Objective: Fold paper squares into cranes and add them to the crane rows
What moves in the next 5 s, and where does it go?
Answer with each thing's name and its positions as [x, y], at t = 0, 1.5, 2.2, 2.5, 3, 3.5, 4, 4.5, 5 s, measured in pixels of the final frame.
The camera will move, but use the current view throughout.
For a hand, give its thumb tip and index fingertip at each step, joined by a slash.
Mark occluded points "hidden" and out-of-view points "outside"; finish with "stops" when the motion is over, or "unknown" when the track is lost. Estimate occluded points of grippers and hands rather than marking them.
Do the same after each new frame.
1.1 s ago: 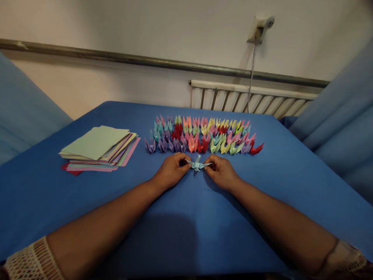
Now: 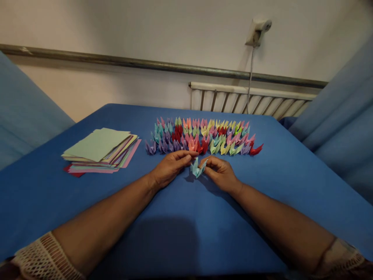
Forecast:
left hand: [193, 157]/[197, 154] [199, 165]/[197, 165] [202, 169]/[201, 170] [201, 168]/[200, 169] [195, 164]/[195, 164] [192, 166]/[193, 168] [192, 165]/[191, 166] [194, 169]/[192, 164] [194, 167]/[193, 167]
right hand: [202, 168]/[201, 170] [211, 159]/[206, 154] [205, 164]/[206, 169] [204, 163]/[205, 167] [207, 161]/[206, 157] [203, 165]/[205, 167] stops

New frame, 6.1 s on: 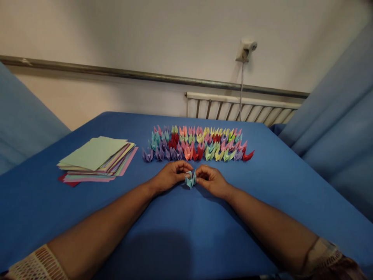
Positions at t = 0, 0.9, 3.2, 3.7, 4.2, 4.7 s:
light blue paper crane: [191, 180] [191, 176] [244, 130] stops
left hand: [192, 177]/[192, 172] [192, 172]/[191, 169] [189, 173]/[192, 171] [181, 162]/[182, 159] [167, 153]/[166, 149] [185, 168]/[184, 168]
right hand: [194, 179]/[196, 180] [194, 176]/[196, 177] [250, 133]/[251, 132] [224, 164]/[224, 157] [207, 171]/[203, 171] [244, 157]/[248, 151]

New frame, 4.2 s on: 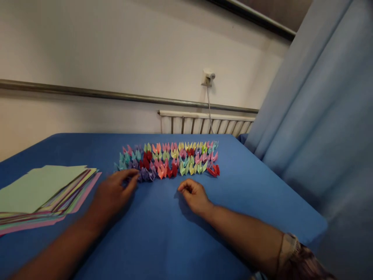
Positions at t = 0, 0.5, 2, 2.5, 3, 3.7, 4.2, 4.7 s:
red paper crane: [213, 171] [213, 171] [222, 163] [219, 165] stops
left hand: [139, 178]/[138, 173] [159, 191]/[159, 191] stops
right hand: [183, 190]/[180, 190] [218, 169]/[221, 163] [225, 164]/[225, 165] [221, 163]/[222, 164] [221, 162]/[221, 163] [221, 163]/[221, 164] [222, 163]/[223, 163] [223, 162]/[225, 161]

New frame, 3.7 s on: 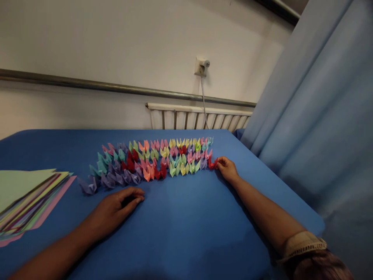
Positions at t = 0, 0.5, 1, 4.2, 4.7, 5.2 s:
pale green paper square: [16, 188] [16, 188] [16, 188] hidden hidden [97, 189]
right hand: [216, 162]/[216, 163] [216, 162]/[218, 162] [218, 162]/[220, 160] [156, 231]/[145, 236] [156, 232]/[145, 237] [156, 209]/[151, 216]

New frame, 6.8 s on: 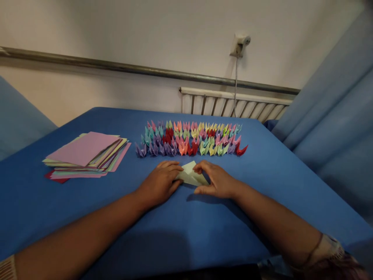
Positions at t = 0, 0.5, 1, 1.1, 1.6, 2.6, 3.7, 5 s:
pale green paper square: [191, 176] [190, 175] [189, 170] stops
left hand: [182, 181]/[186, 178] [178, 176]/[185, 176] [179, 181]/[181, 180] [180, 176]/[179, 176] [180, 180]/[189, 169] [185, 214]/[182, 181] [191, 192]/[183, 166] [186, 188]/[181, 165]
right hand: [194, 189]/[194, 172] [203, 178]/[198, 177] [202, 179]/[203, 179] [201, 175]/[205, 177] [202, 174]/[200, 165] [190, 197]/[190, 182] [185, 187]/[192, 165] [197, 172]/[200, 162]

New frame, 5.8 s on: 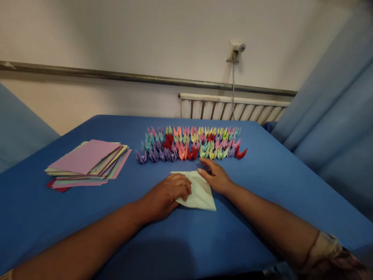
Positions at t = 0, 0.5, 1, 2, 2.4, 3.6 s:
pale green paper square: [196, 191] [192, 197] [190, 186] [185, 177] [186, 176] [190, 175]
left hand: [181, 196]/[186, 203] [171, 187]/[177, 188] [180, 189]/[184, 188] [175, 183]/[177, 171] [183, 184]/[181, 169] [183, 175]/[181, 180]
right hand: [198, 171]/[197, 161] [202, 178]/[198, 166] [196, 194]/[192, 174] [193, 182]/[199, 171] [196, 182]/[199, 177] [196, 174]/[198, 179]

